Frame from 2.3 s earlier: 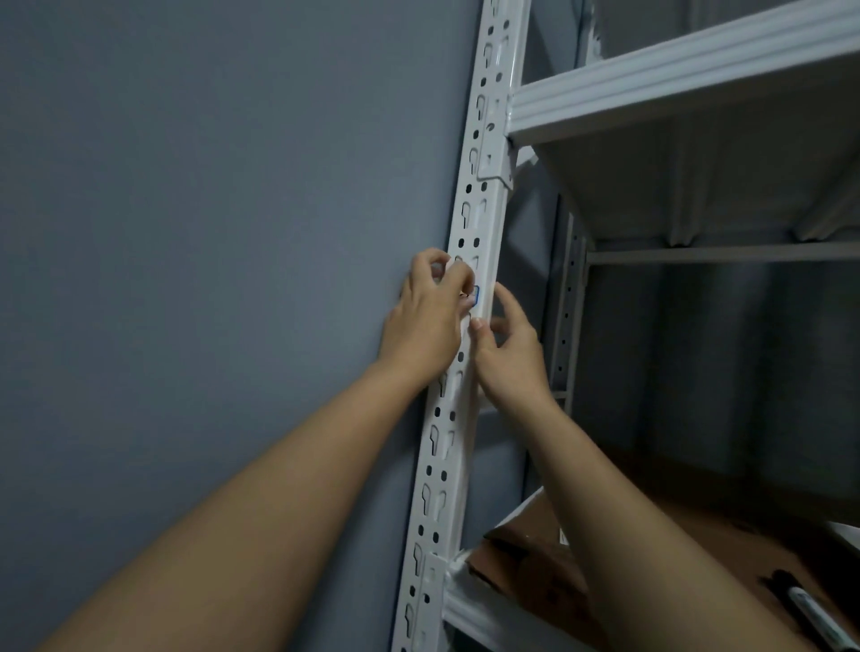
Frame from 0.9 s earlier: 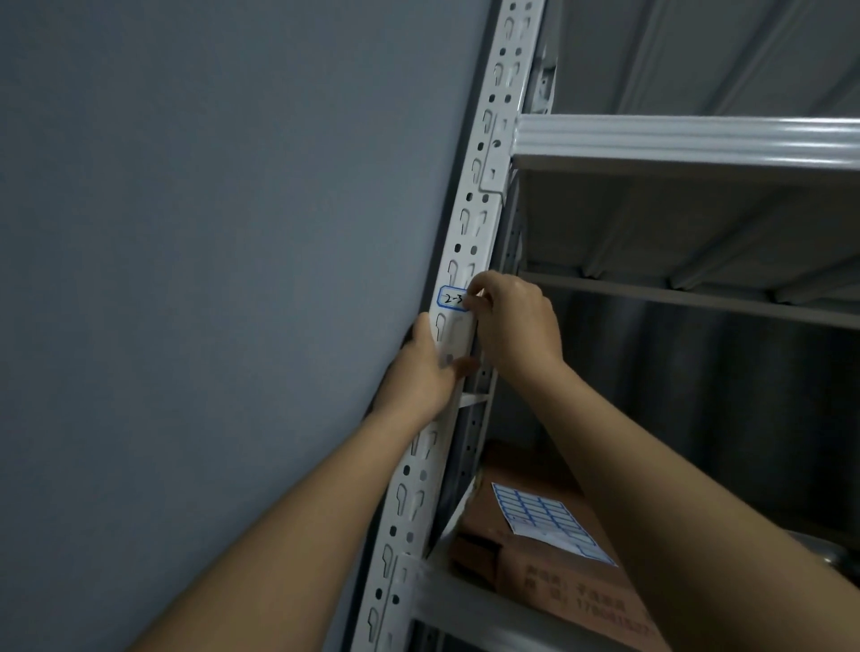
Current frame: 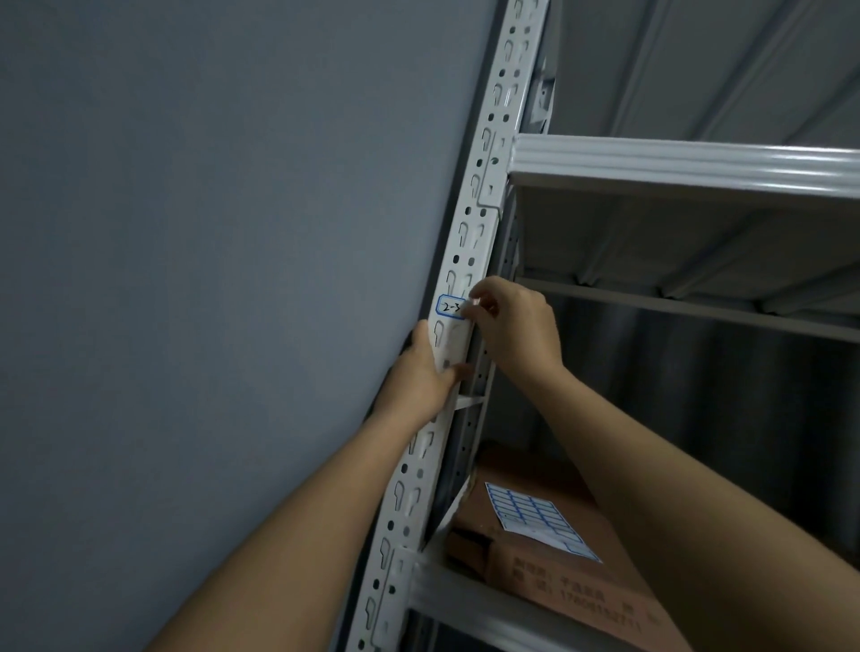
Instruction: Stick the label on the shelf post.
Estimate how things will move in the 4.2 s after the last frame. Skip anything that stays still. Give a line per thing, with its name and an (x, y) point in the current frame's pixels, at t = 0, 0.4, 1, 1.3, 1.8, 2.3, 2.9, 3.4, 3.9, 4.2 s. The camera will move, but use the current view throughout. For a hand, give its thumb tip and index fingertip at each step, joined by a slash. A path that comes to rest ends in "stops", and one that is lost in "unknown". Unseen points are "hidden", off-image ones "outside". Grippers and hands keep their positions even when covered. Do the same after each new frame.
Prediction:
left hand: (470, 360)/(439, 320) (472, 358)/(438, 324) (471, 362)/(435, 326) (468, 365)/(440, 338) (470, 361)/(433, 321) (470, 361)/(438, 319) (471, 358)/(436, 321) (466, 360)/(436, 318) (467, 360)/(440, 323) (470, 362)/(441, 325)
right hand: (468, 301)/(468, 300) (470, 307)/(473, 308) (476, 300)/(465, 300) (475, 297)/(465, 281) (474, 290)/(470, 286) (467, 298)/(476, 297) (468, 311)/(472, 295) (465, 312)/(473, 293) (482, 317)/(481, 318) (514, 337)/(515, 333)

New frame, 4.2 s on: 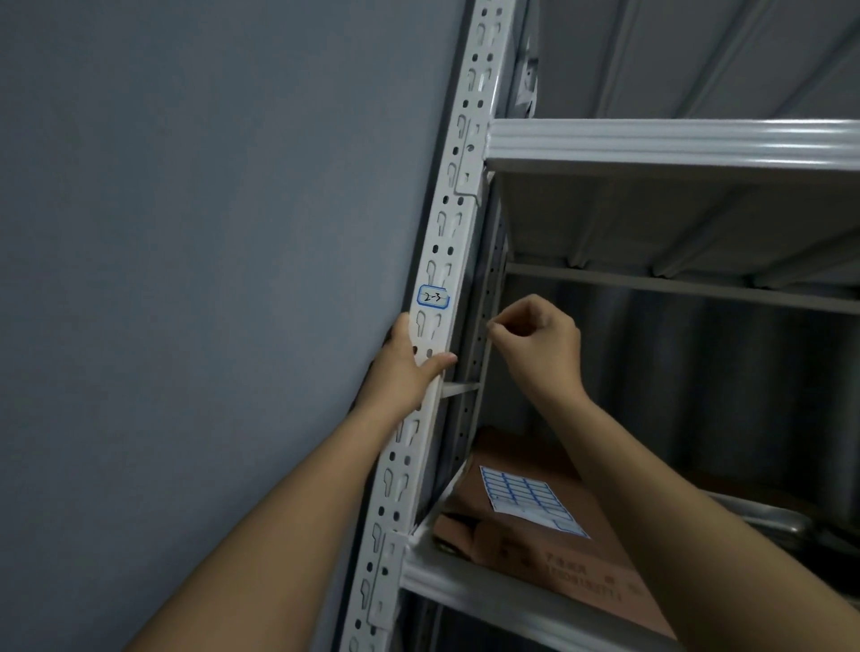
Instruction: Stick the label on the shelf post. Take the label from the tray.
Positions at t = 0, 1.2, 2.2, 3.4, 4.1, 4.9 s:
left hand: (454, 351)/(424, 315) (731, 484)/(724, 483) (435, 329)/(441, 320) (415, 291)/(416, 292) stops
right hand: (495, 324)/(494, 320) (804, 541)/(799, 534) (473, 319)/(478, 298) (436, 307)/(430, 296) stops

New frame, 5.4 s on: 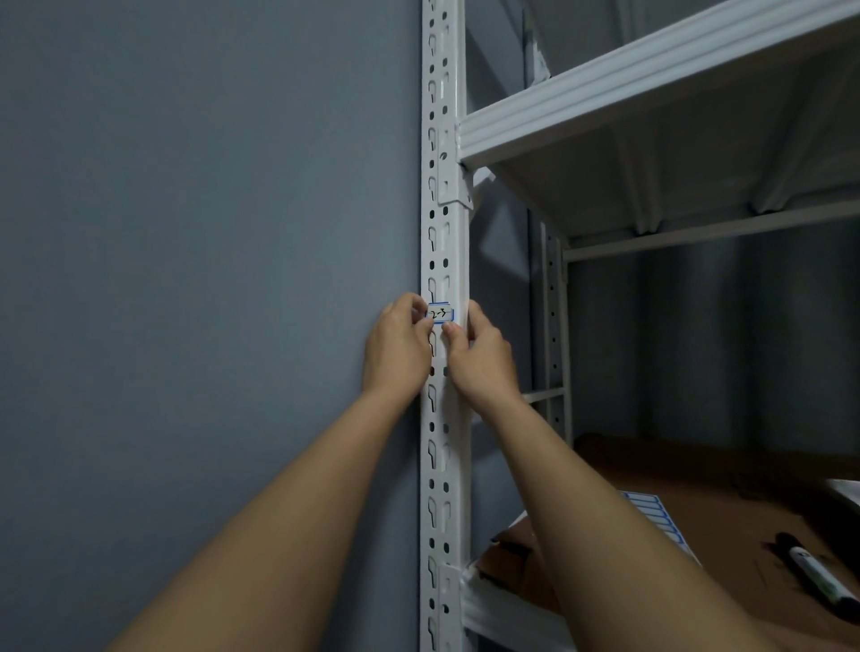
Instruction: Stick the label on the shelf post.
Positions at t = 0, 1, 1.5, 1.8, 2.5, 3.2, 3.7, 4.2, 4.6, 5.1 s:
left hand: (424, 317)/(428, 314) (421, 309)/(424, 307) (422, 298)/(414, 300) (423, 297)/(414, 294) (425, 305)/(416, 303) (419, 304)/(415, 304) (417, 321)/(425, 312) (421, 313)/(437, 316) (421, 318)/(441, 325) (419, 321)/(440, 324)
right hand: (446, 323)/(448, 309) (443, 322)/(447, 309) (447, 321)/(452, 306) (445, 321)/(453, 306) (446, 322)/(449, 308) (445, 323)/(446, 317) (438, 300)/(431, 275) (419, 299)/(408, 296) (437, 299)/(419, 299) (434, 298)/(416, 300)

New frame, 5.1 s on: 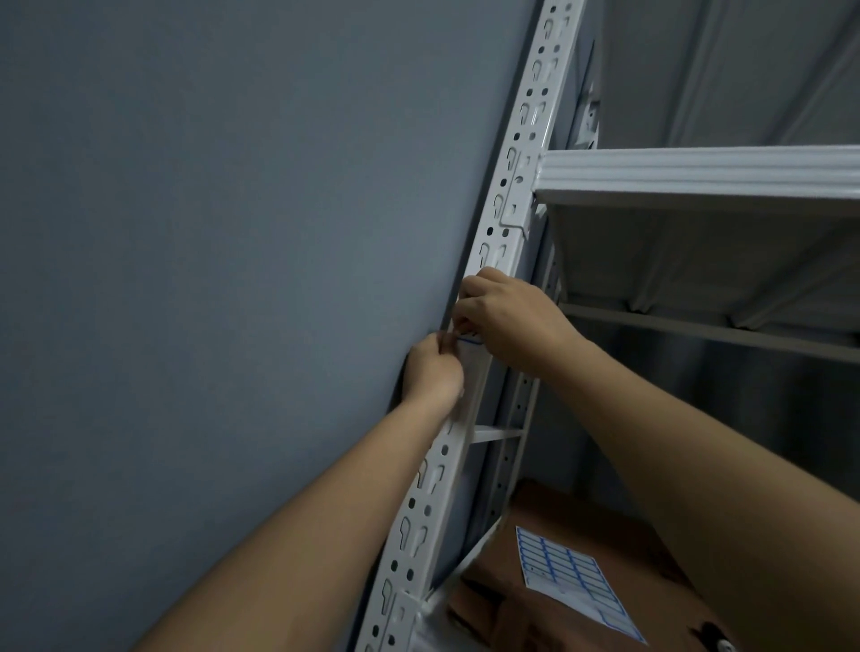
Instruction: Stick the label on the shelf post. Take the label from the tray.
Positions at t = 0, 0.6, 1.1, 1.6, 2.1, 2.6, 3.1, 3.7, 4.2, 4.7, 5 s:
small torn scrap of label: hidden hidden hidden (493, 335) (507, 366) (527, 409) (567, 474) (552, 486) (560, 491) (657, 512) (740, 531)
left hand: (445, 332)/(462, 341) (445, 333)/(459, 357) (443, 331)/(464, 336) (444, 333)/(461, 333) (442, 344)/(459, 346) (528, 380)/(514, 400) (548, 446)/(554, 458) (536, 463)/(570, 481) (558, 476)/(576, 485) (649, 504)/(677, 511) (755, 537)/(747, 533)
right hand: (472, 315)/(450, 310) (485, 317)/(468, 319) (492, 320)/(476, 320) (501, 322)/(491, 318) (521, 451)/(511, 455) (543, 408)/(536, 401) (583, 486)/(588, 471) (568, 491)/(568, 472) (561, 495)/(564, 480) (643, 526)/(656, 516) (754, 559)/(746, 534)

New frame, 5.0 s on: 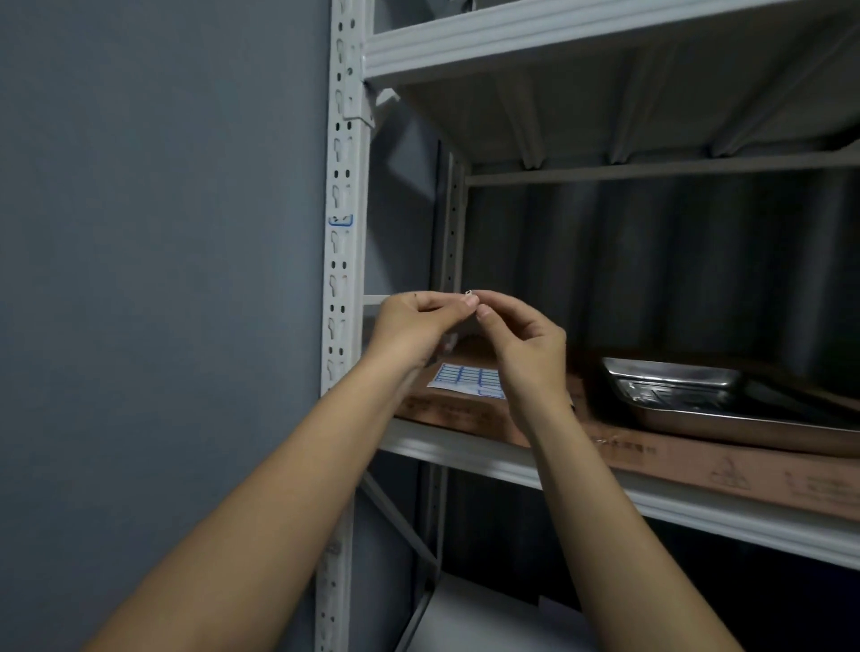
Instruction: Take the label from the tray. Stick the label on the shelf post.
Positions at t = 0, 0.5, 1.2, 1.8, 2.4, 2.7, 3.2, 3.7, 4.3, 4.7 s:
small torn scrap of label: (469, 294) (606, 327) hidden hidden hidden hidden hidden hidden hidden hidden
left hand: (475, 295)/(475, 295) (596, 323)/(608, 324) (578, 335)/(601, 334) (402, 292)/(413, 274) (338, 238)/(327, 215) (331, 231)/(327, 203) (329, 257)/(346, 211) (333, 256)/(328, 212) stops
right hand: (479, 308)/(471, 295) (621, 323)/(613, 327) (647, 372)/(639, 368) (444, 296)/(443, 300) (354, 214)/(384, 186) (358, 218)/(343, 221) (337, 209)/(335, 217) (340, 214)/(337, 218) (350, 214)/(332, 225) (355, 222)/(338, 210)

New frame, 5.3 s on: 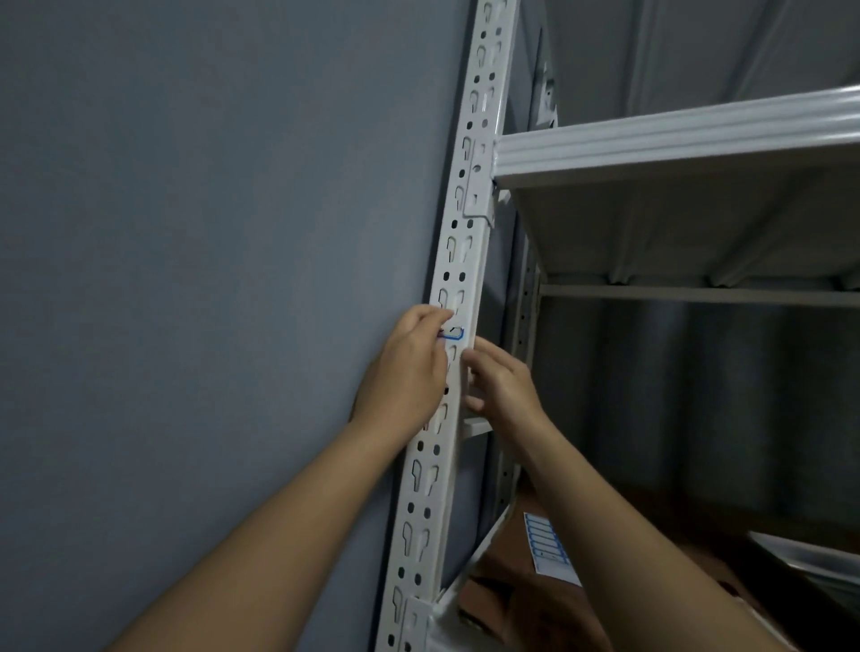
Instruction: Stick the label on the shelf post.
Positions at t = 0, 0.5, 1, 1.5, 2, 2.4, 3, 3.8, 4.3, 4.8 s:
left hand: (439, 332)/(451, 308) (455, 331)/(455, 328) (463, 326)/(445, 328) (454, 327)/(456, 325) (454, 326)/(455, 327) (457, 326)/(460, 327) (459, 327)/(453, 320) (457, 328)/(452, 327) (460, 326)/(452, 323) (450, 328)/(453, 330)
right hand: (462, 355)/(445, 336) (451, 357)/(448, 321) (450, 356)/(451, 320) (453, 359)/(453, 322) (452, 358)/(452, 323) (451, 358)/(453, 325) stops

